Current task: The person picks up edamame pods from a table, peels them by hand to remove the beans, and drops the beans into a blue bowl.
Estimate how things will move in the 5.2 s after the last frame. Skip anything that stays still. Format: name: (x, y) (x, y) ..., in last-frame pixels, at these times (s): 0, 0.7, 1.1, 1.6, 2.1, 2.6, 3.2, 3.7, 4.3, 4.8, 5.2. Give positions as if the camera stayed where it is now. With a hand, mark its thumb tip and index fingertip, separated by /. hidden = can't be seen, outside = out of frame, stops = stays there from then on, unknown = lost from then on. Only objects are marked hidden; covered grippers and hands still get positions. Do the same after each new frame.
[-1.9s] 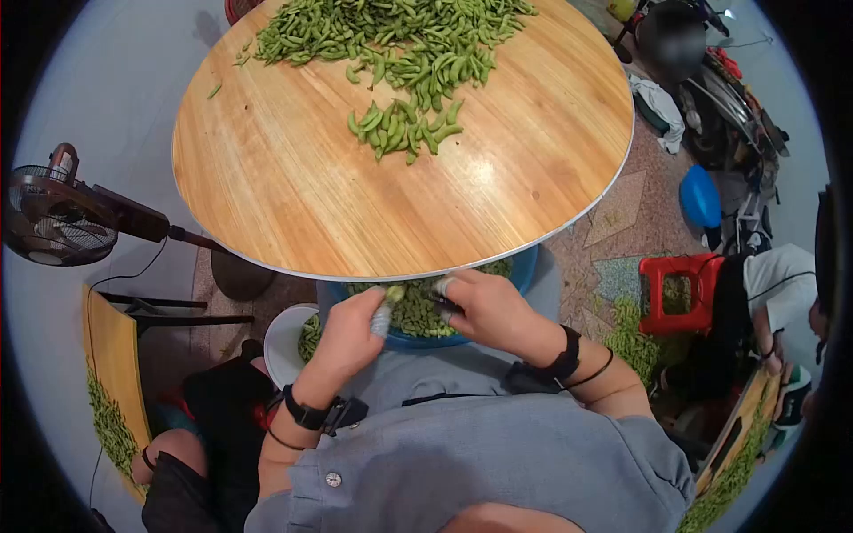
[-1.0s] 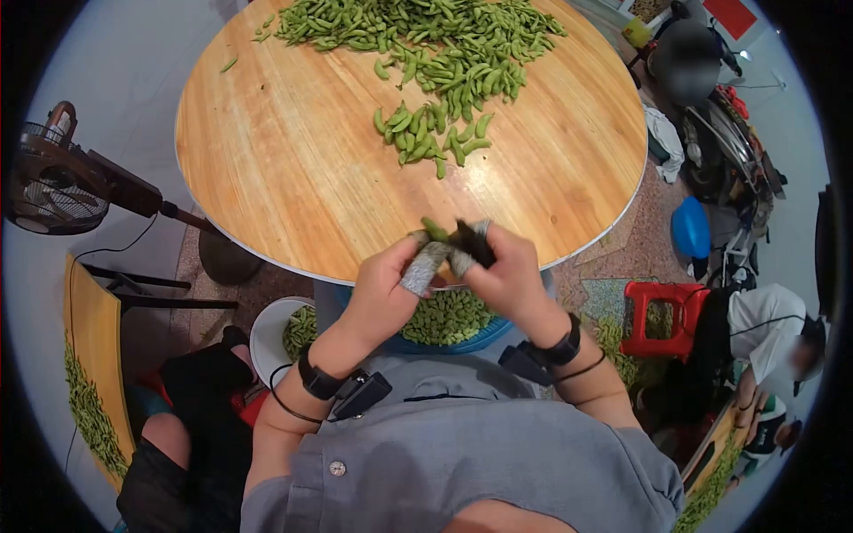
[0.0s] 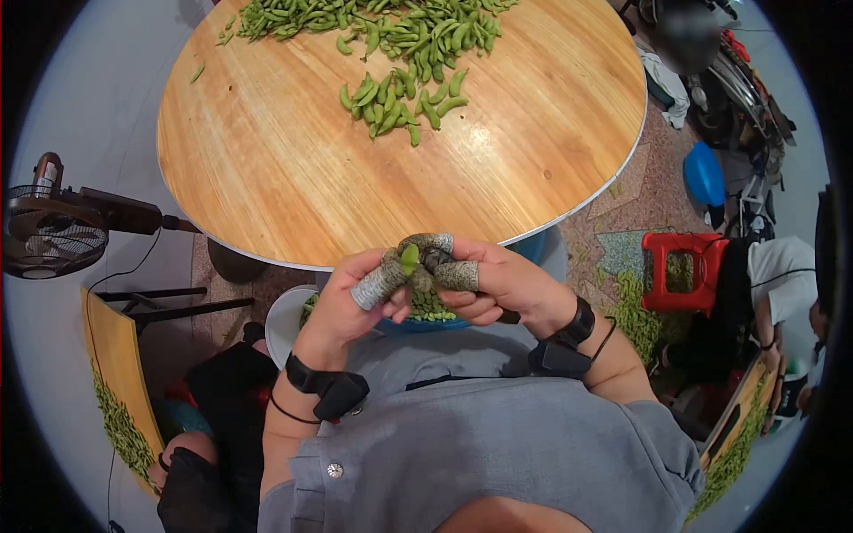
small black knife: (437, 261) (456, 258) (459, 257) (469, 246) (437, 252) (442, 273) (451, 268) (456, 218) (440, 197) (440, 248) (447, 243)
green edamame pod: (409, 257) (428, 254) (425, 253) (443, 273) (429, 273) (417, 274) (429, 287) (293, 333) hidden hidden hidden
green edamame pod: (413, 135) (413, 135) (413, 135) (413, 135) (413, 135) (413, 135) (413, 135) (413, 135) (414, 218) (407, 240) (414, 240)
left hand: (402, 272)/(412, 272) (409, 266)/(409, 260) (412, 267)/(412, 260) (438, 296)/(459, 287) (426, 303)/(449, 285) (416, 294)/(434, 275) (424, 306)/(447, 272) (287, 352)/(283, 328) (366, 258)/(375, 241) (402, 247)/(411, 254) (407, 254)/(404, 249)
right hand: (446, 274)/(410, 257) (462, 282)/(429, 252) (460, 276)/(428, 252) (451, 267)/(449, 245) (453, 270)/(460, 253) (447, 287)/(446, 268) (446, 290)/(456, 269) (450, 236)/(454, 218) (433, 220)/(429, 197) (445, 266)/(414, 231) (451, 262)/(419, 224)

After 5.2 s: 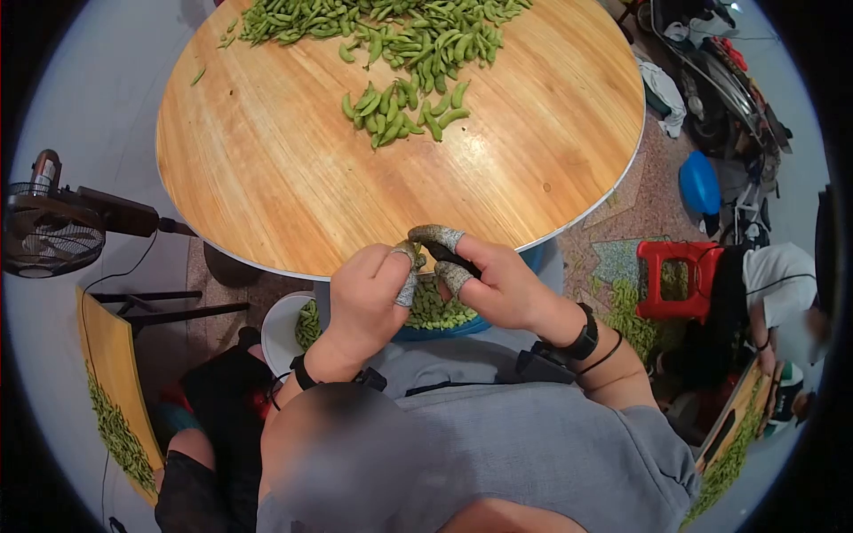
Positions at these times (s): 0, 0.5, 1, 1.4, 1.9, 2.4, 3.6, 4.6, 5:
small black knife: (449, 256) (455, 261) (470, 281) (479, 278) (483, 190) (477, 165) (452, 260) (468, 298) (462, 297)
green edamame pod: (416, 252) (428, 264) (428, 271) (450, 308) hidden hidden hidden hidden hidden
green edamame pod: (453, 116) (453, 116) (453, 116) (453, 116) (453, 116) (435, 162) (426, 254) (449, 316) (429, 309)
left hand: (409, 266)/(406, 261) (429, 278)/(422, 265) (428, 281)/(434, 277) (439, 326)/(454, 304) (306, 359)/(301, 348) (390, 295)/(402, 277) (424, 279)/(415, 270) (431, 338)/(441, 341) (414, 328)/(413, 330)
right hand: (452, 275)/(421, 237) (463, 280)/(429, 258) (472, 298)/(442, 269) (465, 303)/(464, 289) (478, 207)/(485, 193) (459, 179)/(470, 165) (455, 272)/(427, 241) (460, 324)/(467, 295) (465, 310)/(470, 295)

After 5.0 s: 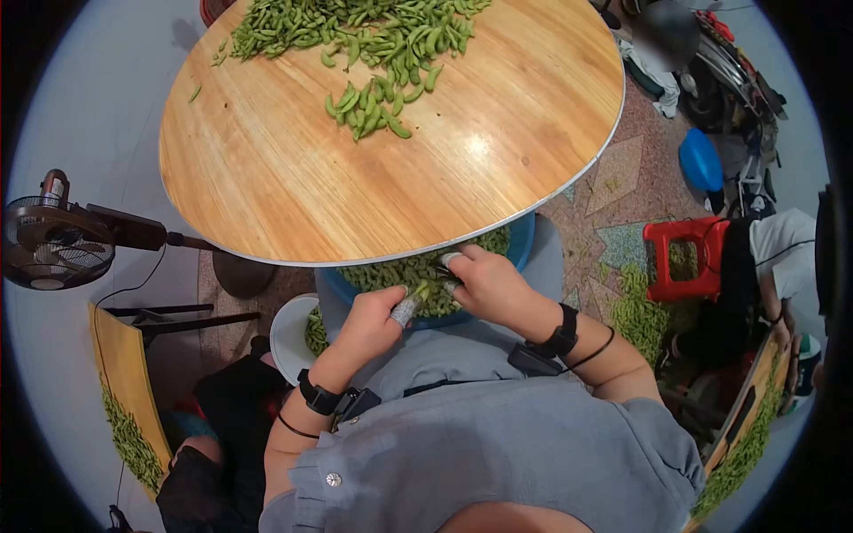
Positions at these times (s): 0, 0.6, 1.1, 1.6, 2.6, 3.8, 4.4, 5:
small black knife: (449, 274) (450, 264) (427, 153) (423, 152) (414, 95) (443, 177) (452, 218) (435, 241)
green edamame pod: (420, 292) (431, 301) (308, 312) hidden hidden hidden hidden hidden
green edamame pod: (397, 127) (397, 127) (397, 127) (407, 172) hidden hidden hidden hidden
green edamame pod: (413, 93) (413, 93) (413, 93) (413, 93) (401, 98) (425, 215) (421, 215) (407, 238)
left hand: (405, 309)/(403, 311) (421, 305)/(430, 308) (311, 332)/(308, 328) (363, 278)/(361, 266) (297, 347)/(280, 347) (430, 235)/(436, 228) (415, 238)/(423, 229) (399, 260)/(400, 241)
right hand: (453, 288)/(456, 273) (431, 278)/(430, 284) (420, 168)/(429, 156) (402, 176)/(418, 177) (424, 103)/(419, 94) (425, 195)/(420, 192) (464, 238)/(435, 213) (446, 257)/(407, 237)

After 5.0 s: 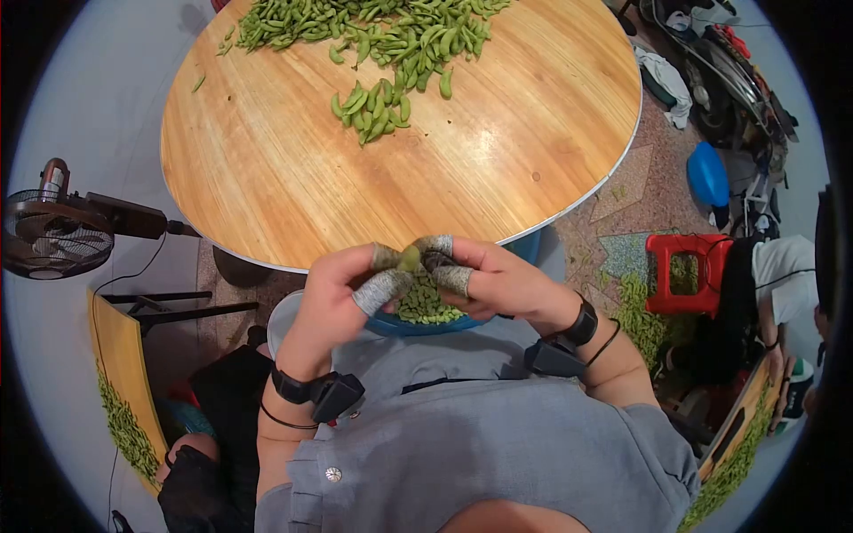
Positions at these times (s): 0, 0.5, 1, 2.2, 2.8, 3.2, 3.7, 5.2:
small black knife: (440, 263) (448, 259) (456, 266) (445, 297) (439, 272) (450, 94) (445, 207) (446, 256)
green edamame pod: (411, 257) (414, 259) (431, 269) (399, 297) (411, 308) hidden hidden hidden
green edamame pod: (445, 83) (445, 83) (445, 83) (445, 83) (445, 83) (444, 85) (416, 240) (423, 252)
left hand: (401, 281)/(404, 262) (410, 279)/(419, 270) (425, 282)/(424, 280) (378, 317)/(385, 315) (399, 318)/(409, 317) (288, 353)/(282, 347) (359, 232)/(367, 213) (420, 273)/(421, 266)
right hand: (449, 280)/(410, 255) (449, 281)/(416, 250) (460, 285)/(427, 268) (445, 310)/(445, 291) (424, 294)/(419, 296) (442, 111)/(458, 105) (436, 234)/(425, 222) (452, 274)/(422, 253)

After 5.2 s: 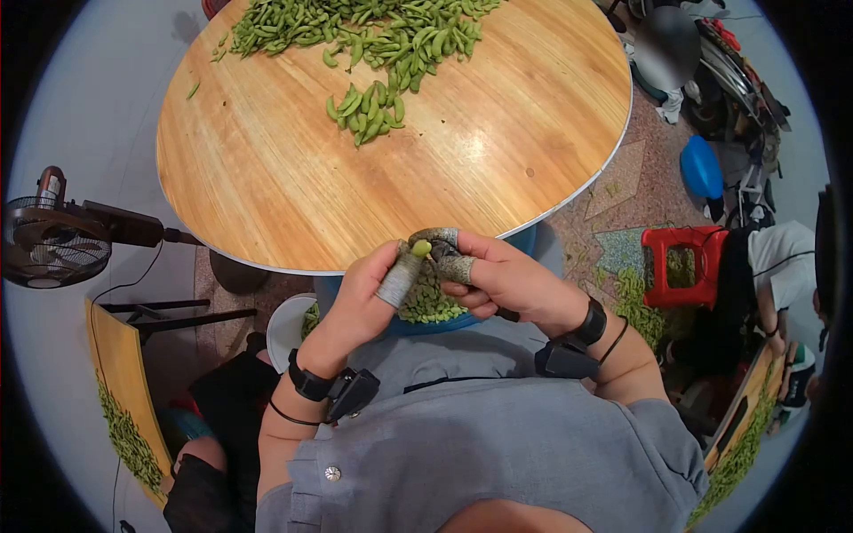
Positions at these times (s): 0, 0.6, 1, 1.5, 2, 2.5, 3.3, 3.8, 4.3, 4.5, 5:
small black knife: (444, 251) (453, 271) (458, 295) (453, 274) (429, 301) (445, 211) (447, 188) (446, 240) (453, 266) (453, 284) (472, 290)
green edamame pod: (421, 249) (424, 266) (429, 308) (411, 298) (425, 314) hidden hidden hidden hidden hidden hidden
green edamame pod: hidden hidden hidden hidden hidden hidden (412, 210) (414, 226) (430, 260) (431, 281) (443, 277)
left hand: (419, 269)/(419, 263) (416, 287)/(416, 270) (425, 316)/(436, 320) (407, 313)/(422, 307) (425, 318)/(441, 311) (297, 351)/(291, 327) (411, 230)/(423, 234) (406, 257)/(422, 257) (432, 290)/(429, 280) (421, 302)/(439, 304) (429, 286)/(442, 293)
right hand: (450, 268)/(420, 249) (460, 291)/(427, 273) (463, 313)/(437, 299) (456, 297)/(465, 283) (443, 316)/(444, 295) (441, 228)/(446, 214) (434, 209)/(425, 198) (453, 256)/(421, 229) (460, 286)/(429, 265) (465, 293)/(430, 278) (477, 304)/(455, 288)

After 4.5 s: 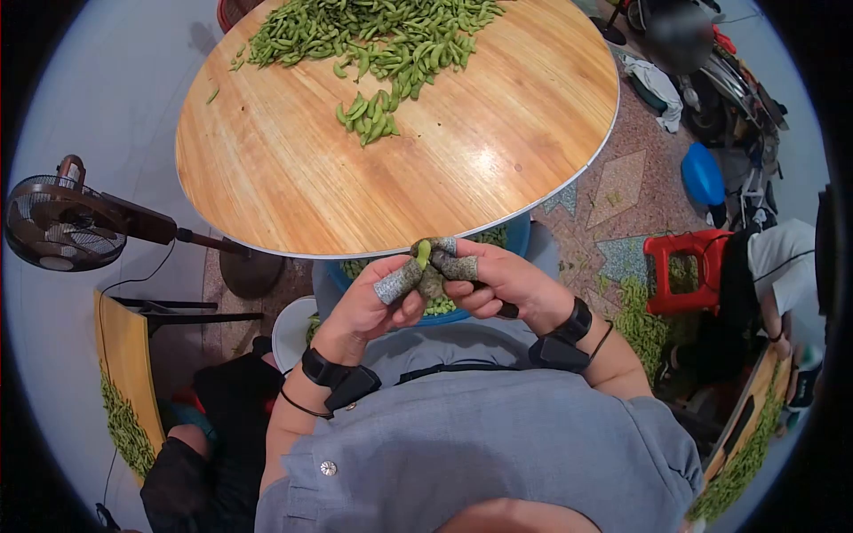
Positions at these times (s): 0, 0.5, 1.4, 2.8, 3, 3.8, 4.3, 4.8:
small black knife: (443, 256) (461, 267) (462, 265) (426, 291) (417, 291) (390, 298) (381, 106) (399, 189)
green edamame pod: (422, 253) (436, 255) (438, 278) (407, 301) (406, 303) (369, 292) (286, 309) hidden
left hand: (413, 271)/(429, 274) (423, 264)/(435, 272) (421, 272)/(438, 285) (403, 295)/(409, 295) (403, 290)/(409, 296) (366, 289)/(377, 301) (288, 319)/(283, 311) (362, 245)/(375, 235)
right hand: (453, 264)/(422, 251) (466, 278)/(446, 265) (450, 274)/(447, 282) (421, 305)/(425, 299) (419, 305)/(420, 297) (384, 316)/(376, 293) (375, 121)/(390, 110) (388, 205)/(383, 186)

